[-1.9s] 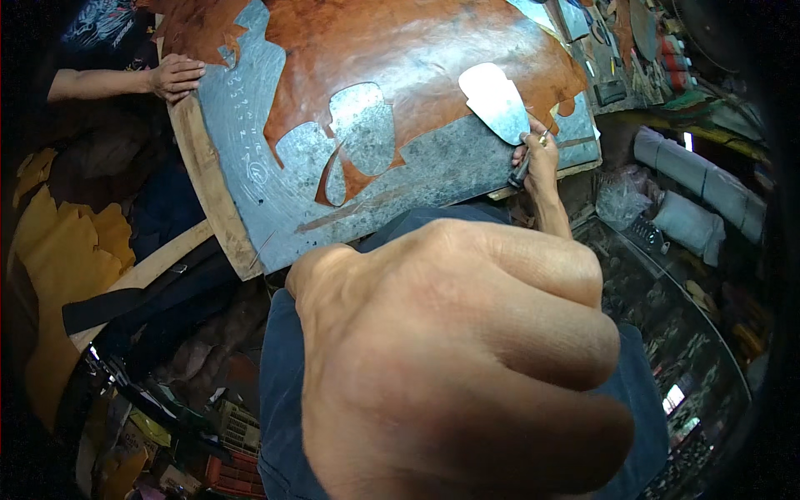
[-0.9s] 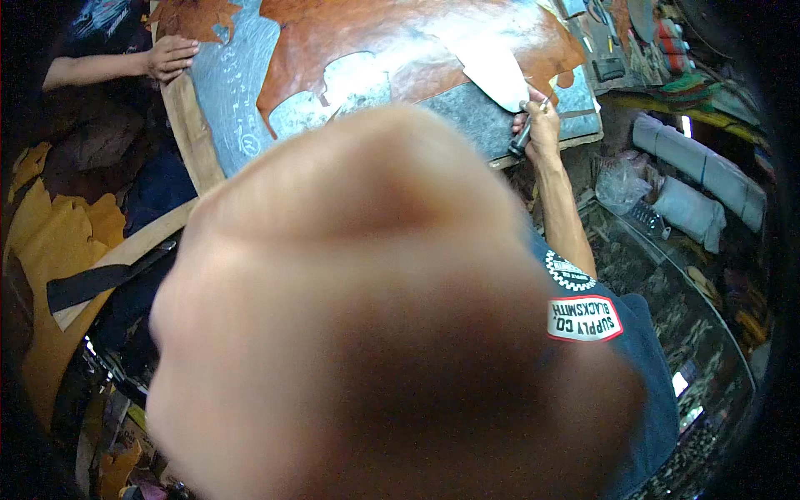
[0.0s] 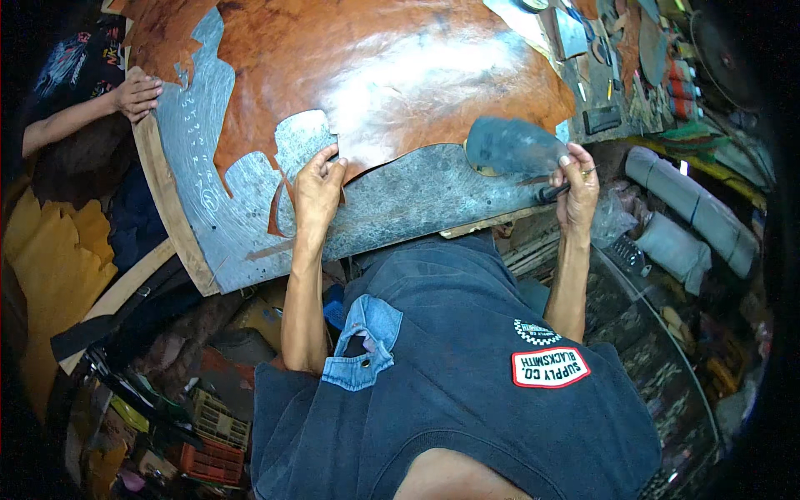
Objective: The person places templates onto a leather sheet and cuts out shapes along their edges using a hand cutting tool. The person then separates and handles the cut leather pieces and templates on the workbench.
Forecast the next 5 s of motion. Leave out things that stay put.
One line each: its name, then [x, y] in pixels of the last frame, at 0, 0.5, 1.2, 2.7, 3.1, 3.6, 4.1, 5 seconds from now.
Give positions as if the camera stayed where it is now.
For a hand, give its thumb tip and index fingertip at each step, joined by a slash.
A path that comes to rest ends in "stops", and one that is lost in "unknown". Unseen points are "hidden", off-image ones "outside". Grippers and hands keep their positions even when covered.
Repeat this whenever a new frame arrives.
shiny metal template: [515, 147] [387, 138] [347, 131] [354, 142] [356, 140] [355, 141] [361, 137] [390, 135]
hand cutting knife: [552, 191] [393, 59] [395, 142] [403, 173] [404, 174] [400, 175] [457, 140] [339, 123]
large brown leather sheet: [369, 69] [354, 88] [364, 78] stops
left hand: [343, 161]/[333, 147] [317, 197]/[307, 192] [351, 185]/[313, 149] [350, 189]/[341, 172] [356, 189]/[350, 175] [353, 187]/[349, 172] [361, 156]/[351, 144] [430, 131]/[417, 112]
right hand: [565, 159]/[567, 146] [378, 81]/[374, 76] [395, 151]/[386, 122] [386, 183]/[394, 146] [383, 184]/[396, 145] [381, 186]/[394, 146] [441, 153]/[448, 143] [340, 137]/[345, 123]

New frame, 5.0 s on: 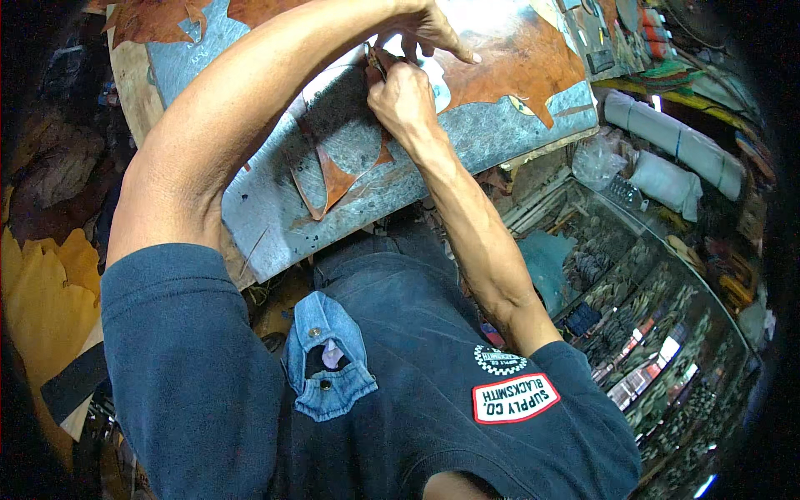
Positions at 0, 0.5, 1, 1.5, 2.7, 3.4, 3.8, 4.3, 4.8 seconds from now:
shiny metal template: [428, 72] [425, 76] [411, 70] [402, 73] [383, 65] [377, 63] [380, 63] [392, 71] [402, 76]
hand cutting knife: [374, 61] [372, 63] [357, 70] [364, 100] [384, 119] [372, 100] [377, 103] [389, 114] [401, 133]
left hand: [480, 59]/[444, 53] [470, 75]/[440, 57] [431, 94]/[416, 69] [395, 81]/[392, 69] [350, 86]/[354, 78] [349, 92]/[355, 78] [354, 94]/[362, 82] [359, 93]/[369, 78] [363, 88]/[372, 77]
right hand: [378, 74]/[378, 63] [369, 71]/[371, 55] [363, 84]/[364, 67] [373, 114]/[374, 101] [389, 123]/[382, 103] [397, 103]/[376, 97] [400, 101]/[380, 97] [405, 119]/[395, 109] [404, 141]/[402, 124]

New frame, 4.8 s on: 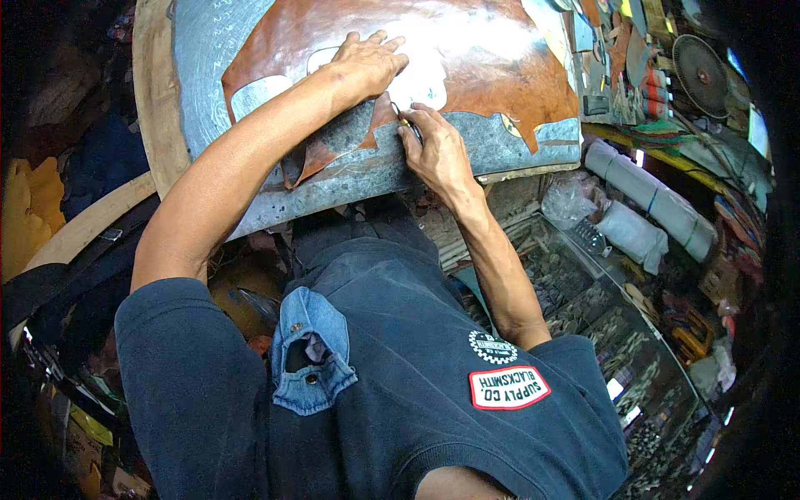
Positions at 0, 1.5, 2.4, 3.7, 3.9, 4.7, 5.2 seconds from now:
hand cutting knife: [405, 121] [429, 117] [457, 111] [445, 86] [445, 82] [447, 81] [458, 81]
left hand: [380, 74]/[390, 66] [395, 110]/[391, 73] [393, 113]/[394, 81] [400, 114]/[401, 80] [402, 114]/[403, 81] [408, 93]/[427, 88] [411, 94]/[423, 89]
right hand: [406, 128]/[408, 114] [442, 123]/[426, 114] [469, 110]/[451, 105] [459, 69]/[442, 83] [457, 66]/[442, 80] [468, 70]/[447, 73] [483, 73]/[461, 72]

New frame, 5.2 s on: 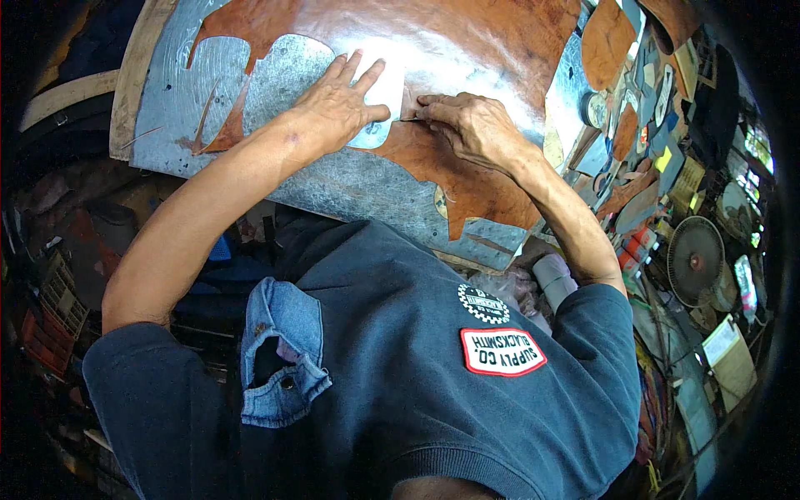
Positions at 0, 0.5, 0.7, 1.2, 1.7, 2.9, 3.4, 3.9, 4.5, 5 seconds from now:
shiny metal template: [381, 92] [367, 76] [371, 89] [375, 79] [373, 81] [371, 85] [370, 81] [372, 83] [378, 82] [371, 92]
hand cutting knife: [416, 120] [379, 61] [355, 66] [373, 39] [388, 34] [407, 49] [409, 45] [415, 58] [409, 135] [423, 139]
left hand: [359, 108]/[378, 109] [366, 132]/[374, 116] [369, 133]/[377, 118] [366, 132]/[376, 116] [357, 135]/[373, 115] [349, 131]/[382, 103] [350, 129]/[378, 101] [349, 137]/[385, 103] [355, 121]/[385, 100] [332, 137]/[349, 94]
right hand: [447, 125]/[426, 112] [400, 64]/[386, 50] [370, 64]/[355, 53] [382, 34]/[369, 32] [401, 38]/[386, 29] [417, 60]/[411, 49] [418, 60]/[417, 45] [421, 68]/[419, 54] [408, 139]/[411, 122] [418, 148]/[424, 135]

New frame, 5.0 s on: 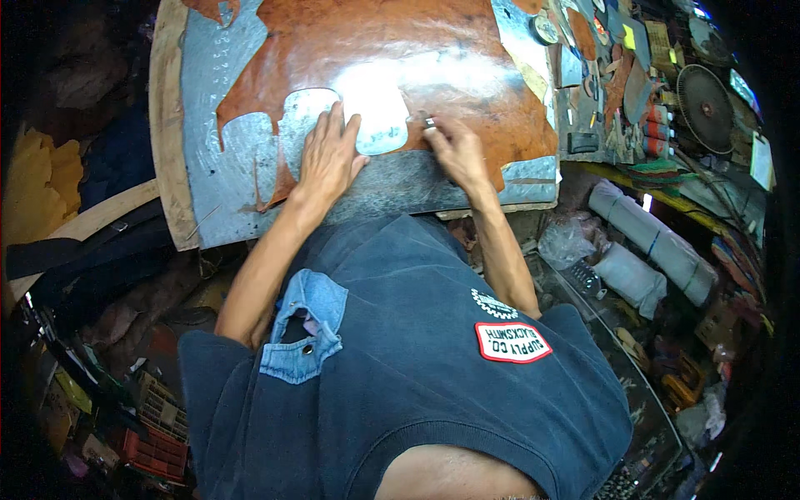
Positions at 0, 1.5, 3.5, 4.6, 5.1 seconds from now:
shiny metal template: [374, 109] [373, 102] [497, 67] stops
hand cutting knife: [431, 125] [401, 126] [533, 109] [565, 83] [623, 66]
cut brown leather piece: hidden hidden [279, 131] [419, 167] [421, 164]
tan cardboard template: [532, 77] [532, 77] [532, 77] [540, 89] outside
left hand: [363, 156]/[359, 118] [318, 92]/[323, 90] [308, 118]/[300, 116] [450, 156]/[435, 149] [447, 157]/[440, 147]
right hand: [431, 133]/[430, 122] [388, 128]/[410, 103] [521, 108]/[519, 96] [557, 86]/[559, 91] [630, 40]/[629, 39]

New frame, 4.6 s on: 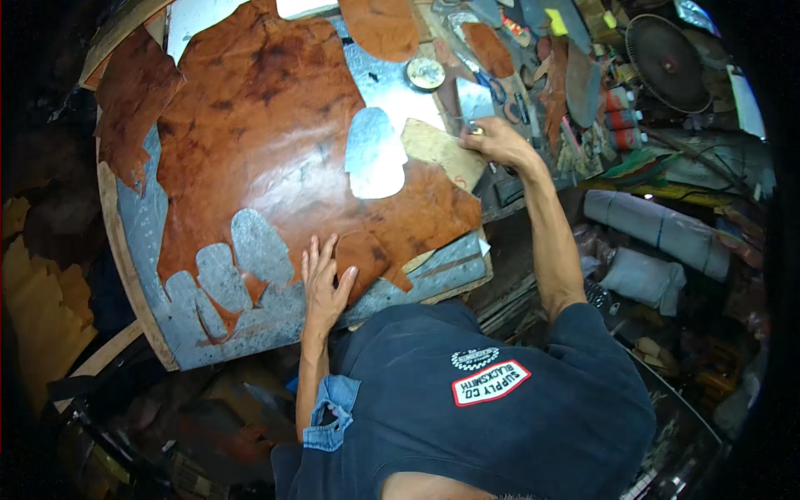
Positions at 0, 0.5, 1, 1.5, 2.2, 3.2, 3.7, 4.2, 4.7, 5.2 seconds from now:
hand cutting knife: [475, 130] [535, 76] [343, 187] [539, 51] [531, 79] [482, 120] [489, 52] [484, 53] [443, 114] [403, 148]
cut brown leather piece: [359, 262] [357, 262] [346, 250] [494, 21] [493, 43] [427, 168] [418, 171] stops
tan cardboard template: [442, 152] outside [329, 39] [329, 39] [329, 39] [329, 39] [329, 39] [329, 39] hidden hidden
left hand: [353, 268]/[342, 261] [348, 271]/[346, 259] [335, 238]/[331, 216] [294, 242]/[294, 235] [281, 246]/[281, 239] unknown
right hand: [464, 138]/[471, 141] [531, 34]/[531, 32] [336, 203]/[327, 188] [518, 45]/[518, 40] [527, 54]/[525, 54] [477, 119]/[471, 113] [472, 58]/[494, 62] [470, 56]/[491, 59] [437, 109]/[435, 88] [397, 160]/[386, 113]

